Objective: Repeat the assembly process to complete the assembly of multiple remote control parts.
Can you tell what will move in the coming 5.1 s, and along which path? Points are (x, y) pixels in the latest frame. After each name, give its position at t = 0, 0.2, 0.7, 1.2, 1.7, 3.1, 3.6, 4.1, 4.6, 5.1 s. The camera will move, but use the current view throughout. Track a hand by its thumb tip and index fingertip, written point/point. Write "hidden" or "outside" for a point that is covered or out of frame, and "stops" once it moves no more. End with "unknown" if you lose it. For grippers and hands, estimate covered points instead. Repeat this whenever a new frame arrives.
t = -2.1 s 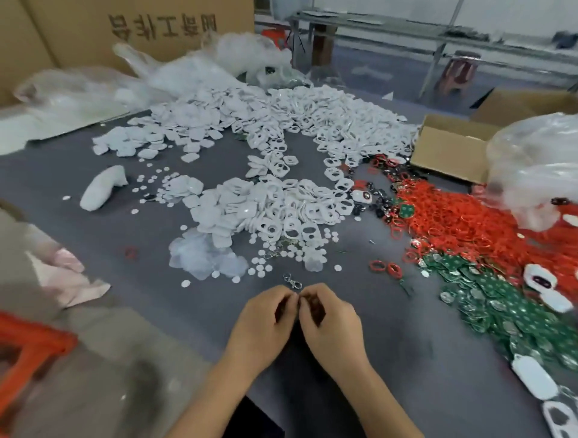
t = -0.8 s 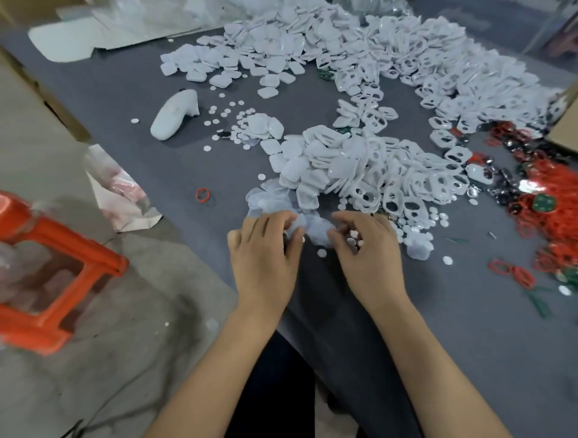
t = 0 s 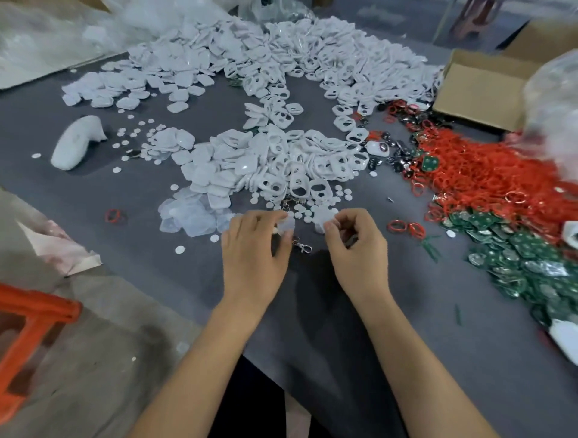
white front shell with holes: (298, 187) (298, 187) (298, 194) (214, 201) (223, 202) (224, 206) (268, 209) (393, 309) (379, 327) (388, 333)
white back cover: hidden hidden hidden hidden hidden hidden (287, 223) (452, 353) (415, 366) (424, 360)
translucent plastic plate: hidden hidden hidden (280, 224) (253, 210) (254, 207) hidden hidden hidden (469, 372)
left hand: (288, 231)/(285, 217) (301, 217)/(300, 204) (300, 193)/(297, 192) (220, 185)/(216, 201) (224, 196)/(219, 192) (237, 192)/(224, 190) (274, 206)/(276, 220) (394, 309)/(406, 292) (384, 327)/(382, 317) (391, 363)/(387, 339)
right hand: (327, 224)/(333, 223) (333, 221)/(335, 221) (332, 218)/(334, 219) (261, 213)/(262, 211) (254, 203)/(253, 203) (261, 200)/(257, 201) (305, 216)/(299, 214) (479, 348)/(475, 351) (416, 339)/(415, 339) (485, 352)/(466, 344)

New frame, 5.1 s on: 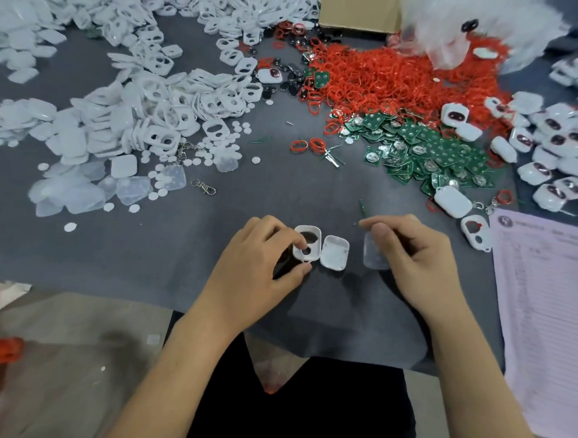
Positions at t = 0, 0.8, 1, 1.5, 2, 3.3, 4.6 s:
white front shell with holes: (307, 244) (309, 241) (307, 257) stops
translucent plastic plate: (376, 251) (358, 257) stops
red oval ring: (299, 145) (299, 145) (299, 145) (303, 146) hidden (335, 230) (335, 230)
green circuit board: (372, 157) (372, 157) (372, 157) (374, 156) (364, 180) (364, 233) (364, 233)
small white round button: hidden hidden hidden hidden hidden (312, 203) (306, 228)
left hand: (307, 265)/(301, 247) (327, 263)/(326, 261) (329, 247)/(328, 243) (310, 155)/(307, 138) (309, 174)/(312, 173) (304, 194)/(317, 197) (295, 177)/(306, 190)
right hand: (377, 226)/(363, 226) (357, 253)/(359, 251) (369, 235)/(368, 242) (374, 161)/(375, 150) (367, 186)/(367, 181) (380, 213)/(370, 212) (353, 167)/(344, 171)

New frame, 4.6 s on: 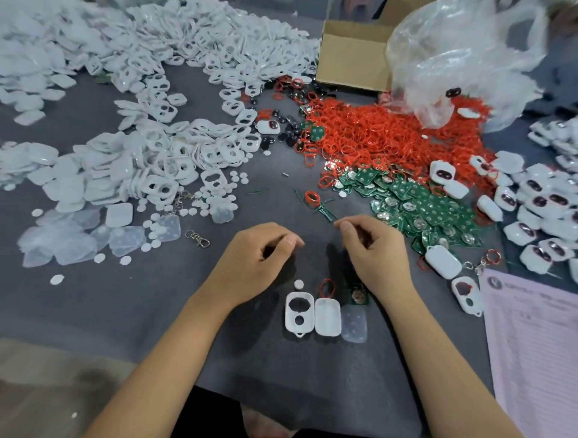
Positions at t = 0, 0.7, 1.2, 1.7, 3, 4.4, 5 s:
white front shell with holes: (300, 313) (300, 313) (300, 313) (300, 313) (300, 313) (300, 313) (285, 323)
red oval ring: (327, 288) (327, 288) (327, 288) (327, 288) (327, 288) (328, 286) (334, 342)
black oval button: hidden hidden hidden (282, 202) (289, 267) (273, 262) (273, 262)
left hand: (289, 235)/(300, 247) (293, 152)/(291, 144) (296, 151)/(293, 140) (283, 202)/(286, 193) (282, 273)/(292, 263) (272, 264)/(274, 253) (291, 341)/(267, 334)
right hand: (346, 224)/(337, 227) (331, 165)/(322, 168) (329, 161)/(319, 166) (337, 175)/(329, 178) (352, 220)/(340, 225) (338, 284)/(333, 271) (347, 332)/(347, 336)

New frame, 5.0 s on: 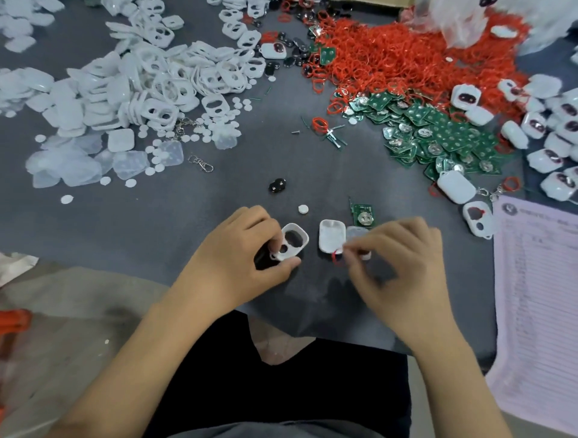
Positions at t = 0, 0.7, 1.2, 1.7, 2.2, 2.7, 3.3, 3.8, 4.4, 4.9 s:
white front shell with holes: (289, 242) (288, 216) (293, 200) (292, 203) (293, 206) (295, 210) (285, 199) (288, 202) (286, 199) (291, 202)
red oval ring: (337, 256) (329, 263) (298, 193) (297, 197) (299, 197) (296, 199) (283, 189) (286, 193) (281, 190) (292, 195)
left hand: (295, 257)/(271, 250) (285, 223)/(280, 218) (280, 189)/(303, 192) (282, 191)/(304, 200) (289, 197)/(301, 209) (288, 200)/(307, 200) (272, 194)/(294, 185) (279, 196)/(301, 193) (278, 194)/(294, 180) (294, 204)/(303, 191)
right hand: (351, 246)/(350, 250) (335, 268)/(341, 254) (307, 199)/(312, 189) (307, 201)/(308, 191) (309, 201)/(310, 188) (308, 205)/(311, 196) (296, 195)/(280, 197) (296, 193)/(282, 198) (295, 195)/(284, 201) (302, 196)/(293, 204)

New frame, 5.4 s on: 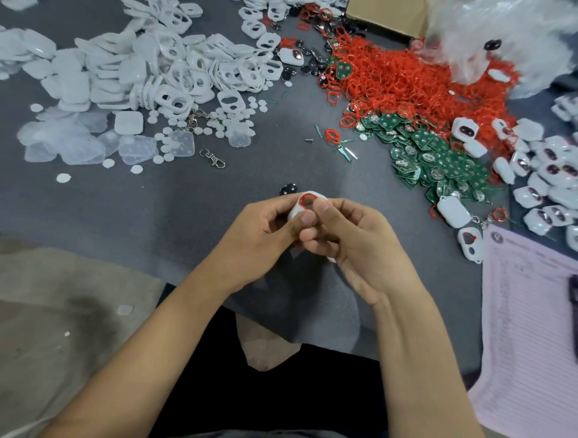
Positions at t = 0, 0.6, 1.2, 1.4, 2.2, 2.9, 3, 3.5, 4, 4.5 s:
white front shell with holes: (307, 210) (301, 208) (301, 205) (303, 207) (308, 207) (310, 205) (309, 205) (298, 207) (284, 199) (298, 164)
red oval ring: (309, 201) (309, 201) (302, 197) (303, 198) (308, 199) (313, 196) (314, 197) (300, 199) (284, 192) hidden
black oval button: (288, 189) (288, 189) (288, 189) (288, 189) (288, 189) (288, 189) (288, 189) (288, 189) (310, 184) (337, 178)
left hand: (310, 211)/(322, 200) (309, 208)/(319, 200) (303, 204)/(319, 194) (304, 204)/(322, 194) (302, 199)/(320, 201) (302, 208)/(310, 199) (302, 210)/(308, 199) (298, 197)/(305, 204) (285, 192)/(293, 190) (309, 162)/(322, 159)
right hand: (318, 201)/(305, 210) (321, 210)/(305, 209) (308, 199)/(300, 211) (309, 200)/(301, 214) (314, 198)/(300, 209) (321, 196)/(310, 205) (321, 197)/(311, 207) (321, 188)/(307, 190) (298, 200)/(285, 190) (338, 167)/(342, 170)

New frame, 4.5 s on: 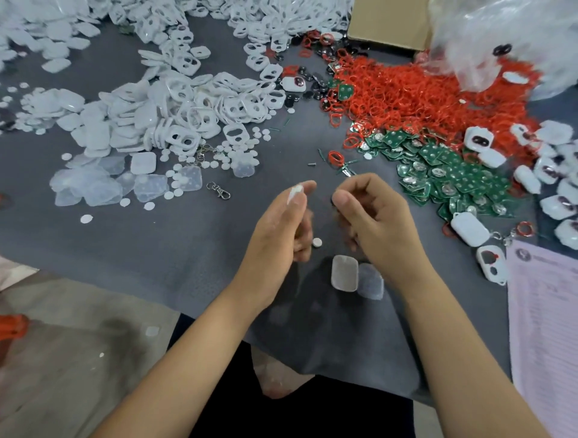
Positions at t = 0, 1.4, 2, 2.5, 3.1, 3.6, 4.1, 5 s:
white front shell with holes: (295, 194) (320, 209) (323, 209) (323, 208) (326, 211) (328, 216) (322, 226) (308, 224)
black oval button: (336, 204) (343, 195) (352, 183) (330, 201) (325, 205) (325, 208) (319, 215) (309, 215)
left hand: (304, 192)/(320, 186) (306, 207)/(328, 198) (317, 215)/(322, 202) (319, 214)/(323, 198) (318, 218)/(324, 205) (314, 217)/(326, 204) (312, 216)/(322, 212) (306, 215)/(314, 217)
right hand: (336, 194)/(340, 197) (350, 193)/(348, 186) (357, 191)/(360, 177) (339, 204)/(338, 193) (336, 203)/(335, 199) (333, 204)/(340, 199) (326, 214)/(331, 219) (352, 201)/(357, 210)

